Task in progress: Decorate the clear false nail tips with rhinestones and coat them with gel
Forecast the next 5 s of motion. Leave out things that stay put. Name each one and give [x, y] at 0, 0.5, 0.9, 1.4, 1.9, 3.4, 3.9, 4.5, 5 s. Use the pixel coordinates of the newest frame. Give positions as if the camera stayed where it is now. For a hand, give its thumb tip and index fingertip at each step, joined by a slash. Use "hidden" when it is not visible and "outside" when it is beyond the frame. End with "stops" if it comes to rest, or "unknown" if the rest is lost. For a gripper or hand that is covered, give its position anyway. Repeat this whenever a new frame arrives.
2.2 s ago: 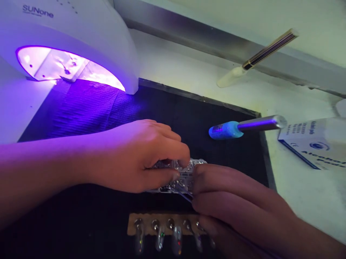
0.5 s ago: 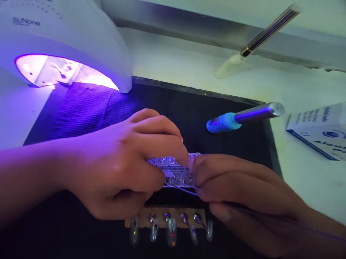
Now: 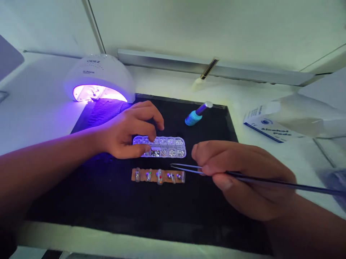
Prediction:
long metal tweezers with purple end: [254, 181] [272, 224] [250, 213] [244, 213] [245, 215] [244, 214] [247, 208] stops
left hand: [149, 147]/[153, 147] [155, 183]/[170, 189] [154, 191]/[166, 192] [159, 191]/[173, 190] [161, 190]/[179, 185] [162, 187]/[177, 184] [161, 189]/[178, 186] [162, 186]/[179, 183] [159, 188]/[170, 189]
right hand: [209, 170]/[207, 184] [214, 200]/[209, 205] [209, 195]/[204, 198] [210, 202]/[204, 205] [210, 200]/[201, 201] [212, 202]/[204, 202] [214, 196]/[209, 201] [212, 194]/[208, 198] [210, 192]/[208, 197]

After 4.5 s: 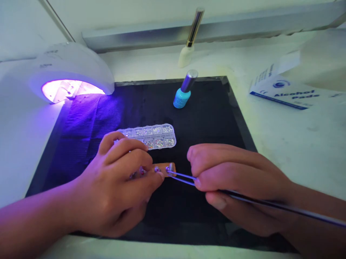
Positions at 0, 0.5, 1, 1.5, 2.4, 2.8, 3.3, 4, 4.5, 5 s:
long metal tweezers with purple end: [253, 201] [252, 202] [253, 202] [252, 202] [260, 204] [263, 202] [268, 192] [247, 178] [245, 167] [265, 165]
left hand: [145, 182]/[165, 177] [140, 185]/[154, 185] [143, 185]/[161, 181] [144, 183]/[164, 178] [145, 184]/[163, 179] [118, 152]/[121, 147] [131, 137]/[138, 137] [135, 141]/[141, 140] [139, 142]/[144, 142] [145, 142]/[144, 141]
right hand: [203, 187]/[198, 192] [200, 185]/[198, 190] [203, 187]/[199, 194] [204, 187]/[199, 194] [204, 188]/[200, 195] [209, 187]/[202, 192] [208, 179]/[203, 186] [212, 173]/[202, 176] [214, 166]/[201, 166] [213, 163]/[203, 166]

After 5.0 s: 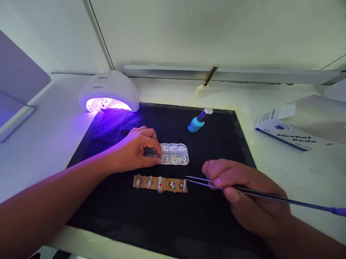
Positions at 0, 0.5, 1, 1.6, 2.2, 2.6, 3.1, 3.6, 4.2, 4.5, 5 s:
long metal tweezers with purple end: [262, 195] hidden [234, 150] [208, 156] [205, 166] [199, 169] [198, 166] [203, 168] [207, 164] [207, 167] [204, 171]
left hand: [159, 159]/[159, 158] [151, 145]/[160, 140] [166, 169]/[166, 155] [166, 158]/[158, 161] [168, 149]/[163, 156] stops
right hand: [222, 187]/[214, 189] [252, 199]/[242, 199] [205, 155]/[198, 157] [189, 158]/[190, 167] [182, 167]/[181, 170] [178, 167]/[177, 174] [178, 167]/[180, 175] [175, 166]/[178, 172] [180, 163]/[179, 168] [180, 164]/[178, 169] [180, 166]/[178, 173]

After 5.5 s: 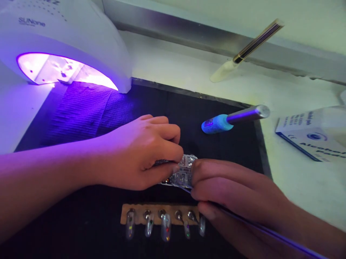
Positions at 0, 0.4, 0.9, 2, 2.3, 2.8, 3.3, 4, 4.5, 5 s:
left hand: [175, 161]/[168, 169] [174, 162]/[167, 169] [173, 163]/[166, 170] [182, 187]/[184, 181] outside [196, 244]/[202, 239] [202, 238]/[206, 235] [200, 237]/[208, 241] [197, 235]/[202, 237] [196, 241]/[204, 239]

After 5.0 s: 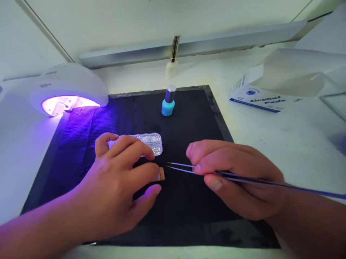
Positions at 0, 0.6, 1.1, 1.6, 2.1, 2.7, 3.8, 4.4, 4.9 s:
long metal tweezers with purple end: [251, 181] [258, 165] [246, 164] stops
left hand: [155, 178]/[161, 177] [130, 158]/[142, 163] [148, 178]/[164, 174] [150, 177]/[163, 179] [151, 176]/[163, 178] [150, 177]/[166, 178] [150, 173]/[163, 177] [151, 171]/[163, 177] [147, 175]/[161, 176]
right hand: [199, 173]/[198, 182] [201, 161]/[195, 165] [199, 159]/[197, 166] [195, 161]/[195, 167] [195, 161]/[194, 166] [195, 159]/[193, 165] stops

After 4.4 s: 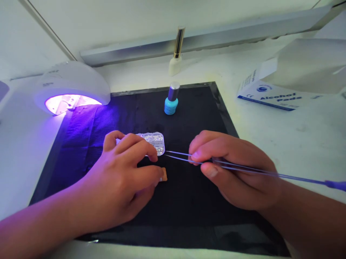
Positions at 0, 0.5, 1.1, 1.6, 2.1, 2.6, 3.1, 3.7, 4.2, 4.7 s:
long metal tweezers with purple end: [251, 170] [254, 170] [254, 170] [255, 170] [253, 160] [232, 145] [221, 173] [199, 134] [188, 142] [170, 148]
left hand: [153, 172]/[165, 178] [149, 176]/[163, 177] [153, 179]/[165, 179] [142, 170]/[153, 169] [126, 134]/[130, 143] [140, 136]/[142, 139] [143, 132]/[147, 134] [141, 139]/[144, 141] [141, 137]/[141, 141] [139, 135]/[140, 142]
right hand: [197, 162]/[196, 167] [198, 161]/[195, 165] [198, 163]/[196, 167] [198, 161]/[195, 165] [202, 151]/[197, 156] [204, 144]/[194, 137] [183, 181]/[176, 179] [161, 143]/[162, 150] [161, 149]/[158, 153] [153, 152]/[145, 152]

